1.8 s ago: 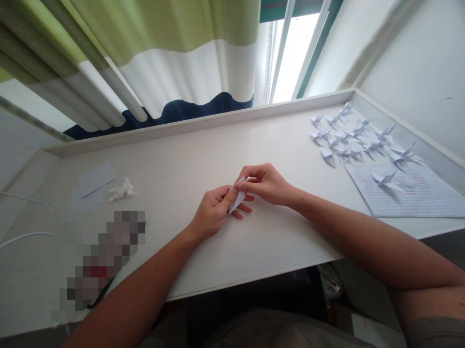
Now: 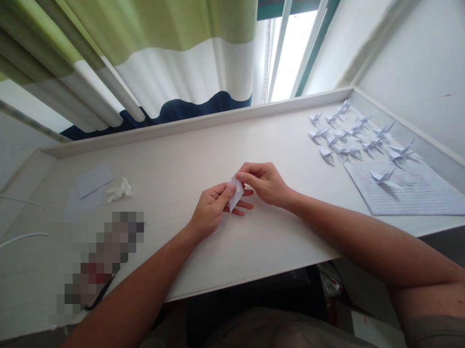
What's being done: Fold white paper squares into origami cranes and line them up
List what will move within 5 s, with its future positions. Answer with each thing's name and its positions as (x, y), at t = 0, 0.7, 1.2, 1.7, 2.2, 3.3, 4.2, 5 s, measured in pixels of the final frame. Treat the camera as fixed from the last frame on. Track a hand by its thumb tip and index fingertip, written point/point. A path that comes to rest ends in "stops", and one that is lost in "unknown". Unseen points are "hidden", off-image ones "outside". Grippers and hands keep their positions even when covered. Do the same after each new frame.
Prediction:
partly folded white origami paper: (235, 193) (238, 193) (237, 195) (233, 186) (232, 179) (236, 182) (233, 177) (231, 180)
left hand: (239, 184)/(247, 187) (241, 186)/(248, 192) (240, 185)/(248, 191) (245, 188)/(244, 189) (241, 183)/(243, 196) (243, 187)/(241, 201) (236, 185)/(232, 175) (238, 187)/(233, 178)
right hand: (235, 174)/(240, 185) (253, 153)/(247, 165) (234, 178)/(236, 186) (232, 172)/(239, 182) (229, 175)/(240, 187) (249, 148)/(241, 173) (232, 185)/(232, 173) (231, 183)/(233, 175)

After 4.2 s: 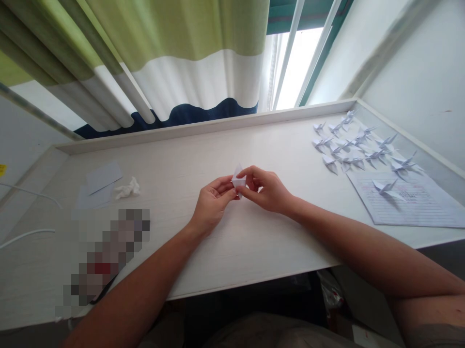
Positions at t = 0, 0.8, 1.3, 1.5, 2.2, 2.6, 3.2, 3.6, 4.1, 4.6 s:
left hand: (243, 188)/(238, 178) (244, 189)/(239, 181) (241, 184)/(240, 185) (241, 185)/(238, 182) (238, 187)/(227, 186) (232, 189)/(229, 175) (236, 187)/(235, 186) (240, 185)/(231, 178) (241, 183)/(237, 187) (241, 185)/(235, 189)
right hand: (238, 187)/(238, 177) (237, 185)/(239, 179) (238, 188)/(233, 190) (240, 184)/(236, 180) (238, 186)/(248, 185) (238, 185)/(239, 176) (236, 186)/(241, 186) (237, 186)/(241, 181) (235, 187)/(240, 191) (235, 189)/(240, 194)

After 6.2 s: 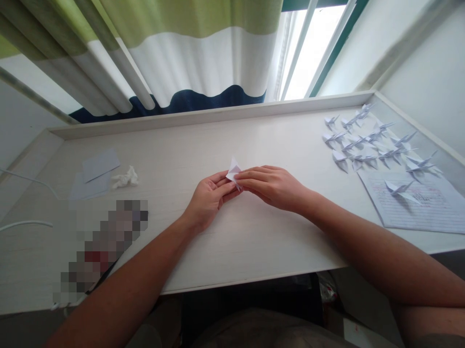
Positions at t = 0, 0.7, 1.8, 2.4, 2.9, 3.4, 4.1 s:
partly folded white origami paper: (234, 173) (237, 175) (236, 182) (237, 178) (241, 177) (235, 183) (238, 178)
left hand: (239, 183)/(239, 173) (243, 185)/(242, 172) (247, 181)/(243, 182) (248, 182)/(243, 178) (251, 186)/(243, 180) (243, 187)/(243, 182) (227, 170)/(240, 174)
right hand: (245, 188)/(235, 186) (244, 188)/(242, 189) (243, 184)/(242, 185) (244, 183)/(247, 186) (242, 178)/(242, 181) (241, 188)/(242, 196) (244, 184)/(238, 188)

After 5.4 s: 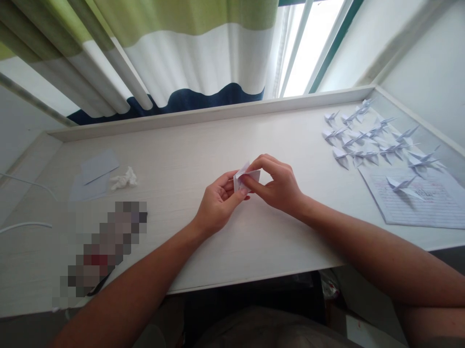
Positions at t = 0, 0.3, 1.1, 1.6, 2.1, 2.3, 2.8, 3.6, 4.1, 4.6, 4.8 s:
partly folded white origami paper: (243, 180) (242, 179) (235, 175) (233, 170) (234, 174) (235, 176) stops
left hand: (251, 188)/(248, 173) (249, 186)/(248, 175) (236, 191)/(245, 166) (224, 165)/(240, 162) (236, 174)/(243, 168) (235, 179)/(247, 172) (239, 189)/(245, 175) (245, 183)/(246, 181) (237, 180)/(244, 175) (236, 183)/(240, 179) (237, 182)/(237, 183)
right hand: (244, 175)/(249, 179) (243, 176)/(246, 180) (243, 182)/(228, 176) (241, 186)/(226, 171) (238, 193)/(227, 177) (240, 196)/(229, 178) (240, 194)/(229, 182) (242, 181)/(237, 182) (239, 181)/(240, 178) (242, 181)/(242, 177) (237, 185)/(243, 182)

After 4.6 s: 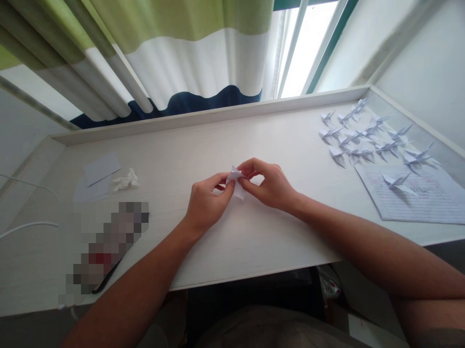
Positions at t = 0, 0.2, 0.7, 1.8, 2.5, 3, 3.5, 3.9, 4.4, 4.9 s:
partly folded white origami paper: (235, 180) (234, 177) (234, 182) (232, 181) (239, 175) (244, 173) (247, 174) (246, 179) (239, 178) (239, 180)
left hand: (234, 182)/(238, 178) (236, 181)/(235, 182) (237, 184)/(235, 185) (234, 177)/(231, 172) (236, 183)/(234, 179) (244, 183)/(240, 179) (244, 182)/(245, 178) (246, 179)/(245, 180) (241, 185)/(232, 178) (236, 181)/(233, 182)
right hand: (240, 180)/(240, 176) (236, 184)/(242, 181) (241, 181)/(232, 180) (244, 187)/(236, 185) (244, 173)/(248, 169) (233, 186)/(231, 176) (239, 174)/(231, 178) (240, 176)/(237, 171) (244, 179)/(236, 176) (239, 178)/(240, 180)

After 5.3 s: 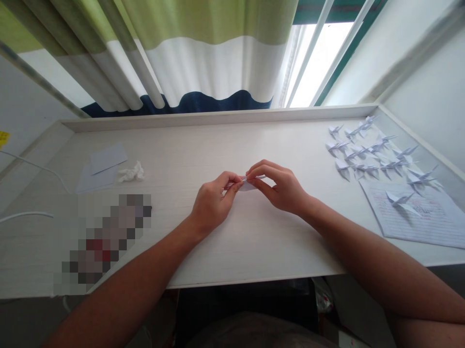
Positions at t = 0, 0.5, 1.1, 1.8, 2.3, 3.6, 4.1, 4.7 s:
left hand: (242, 183)/(241, 184) (241, 184)/(242, 184) (241, 183)/(239, 177) (253, 186)/(247, 177) (252, 183)/(249, 187) (254, 184)/(251, 184) (249, 180)/(243, 183) (254, 190)/(242, 190)
right hand: (252, 180)/(249, 185) (249, 181)/(250, 184) (246, 181)/(245, 178) (247, 180)/(249, 175) (246, 179)/(247, 175) (245, 181)/(249, 180) (243, 185)/(247, 193) (243, 181)/(248, 190)

